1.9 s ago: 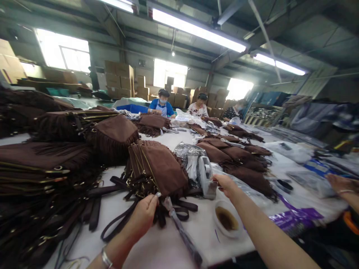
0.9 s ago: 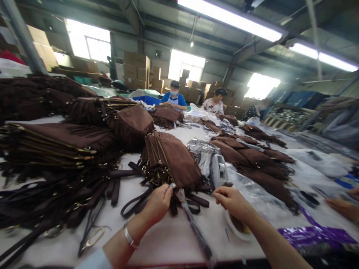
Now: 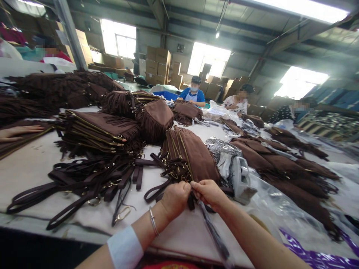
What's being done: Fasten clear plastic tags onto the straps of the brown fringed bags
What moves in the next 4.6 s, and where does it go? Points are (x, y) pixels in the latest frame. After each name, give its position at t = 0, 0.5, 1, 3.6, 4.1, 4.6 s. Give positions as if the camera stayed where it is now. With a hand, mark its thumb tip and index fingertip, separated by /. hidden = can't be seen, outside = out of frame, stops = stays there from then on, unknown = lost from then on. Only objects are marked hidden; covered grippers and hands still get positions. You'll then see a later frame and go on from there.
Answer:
brown fringed bag with wrist strap: hidden hidden hidden (195, 147) (194, 149) (197, 157)
clear plastic strap sleeve: (212, 228) (214, 227) (202, 211) hidden hidden hidden
left hand: (187, 191)/(189, 194) (195, 186)/(193, 195) (194, 192)/(193, 204) (193, 132)/(193, 131) (178, 160)/(180, 157) (191, 176)/(190, 183)
right hand: (190, 183)/(198, 193) (195, 191)/(193, 195) (197, 193)/(195, 201) unknown

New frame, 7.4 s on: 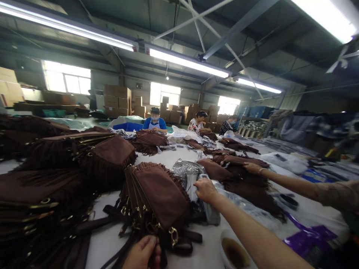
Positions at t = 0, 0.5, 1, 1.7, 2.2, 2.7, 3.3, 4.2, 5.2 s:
clear plastic strap sleeve: hidden hidden (202, 188) (165, 239) outside outside outside outside outside
right hand: (198, 191)/(194, 187) (195, 194)/(193, 194) (202, 186)/(202, 189) outside (175, 241)/(172, 253) (173, 245)/(178, 254) (171, 253)/(177, 265) outside outside

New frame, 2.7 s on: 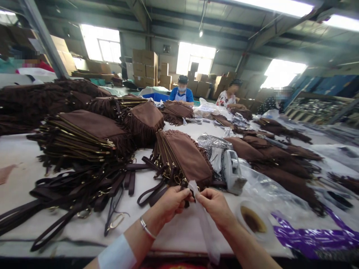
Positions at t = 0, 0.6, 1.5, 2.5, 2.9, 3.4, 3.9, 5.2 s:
brown fringed bag with wrist strap: (188, 156) (190, 156) (192, 157) (191, 159) (190, 161) stops
clear plastic strap sleeve: (205, 220) (203, 226) (211, 239) (212, 238) (211, 243) (222, 257) (224, 264) (222, 263)
left hand: (192, 189)/(190, 194) (194, 191)/(189, 194) (187, 195)/(190, 191) (202, 208)/(199, 205) (203, 215)/(198, 219) (195, 225)/(197, 221) (201, 205)/(201, 204) (202, 204)/(202, 202)
right hand: (196, 194)/(200, 201) (195, 199)/(198, 208) (196, 212)/(195, 216) (208, 213)/(210, 223) (207, 209)/(208, 219) (210, 220)/(214, 227) (209, 224)/(208, 230) (208, 224)/(209, 235)

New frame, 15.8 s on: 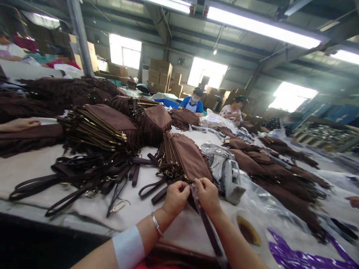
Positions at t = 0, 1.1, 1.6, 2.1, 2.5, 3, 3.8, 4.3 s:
clear plastic strap sleeve: (208, 226) (191, 195) (172, 224) (173, 229) (187, 197) (189, 198) (177, 232) (175, 223)
left hand: (190, 187)/(191, 189) (196, 197)/(192, 200) (192, 192)/(188, 200) (192, 205)/(189, 207) (180, 203)/(184, 202) (177, 207)/(183, 194) (188, 199)/(188, 210) (189, 210)/(187, 216)
right hand: (197, 179)/(196, 187) (187, 213)/(187, 210) (195, 188)/(192, 186) (196, 189)/(193, 190) (192, 192)/(190, 202) (194, 181)/(191, 186) (192, 188)/(192, 193) (194, 182)/(195, 184)

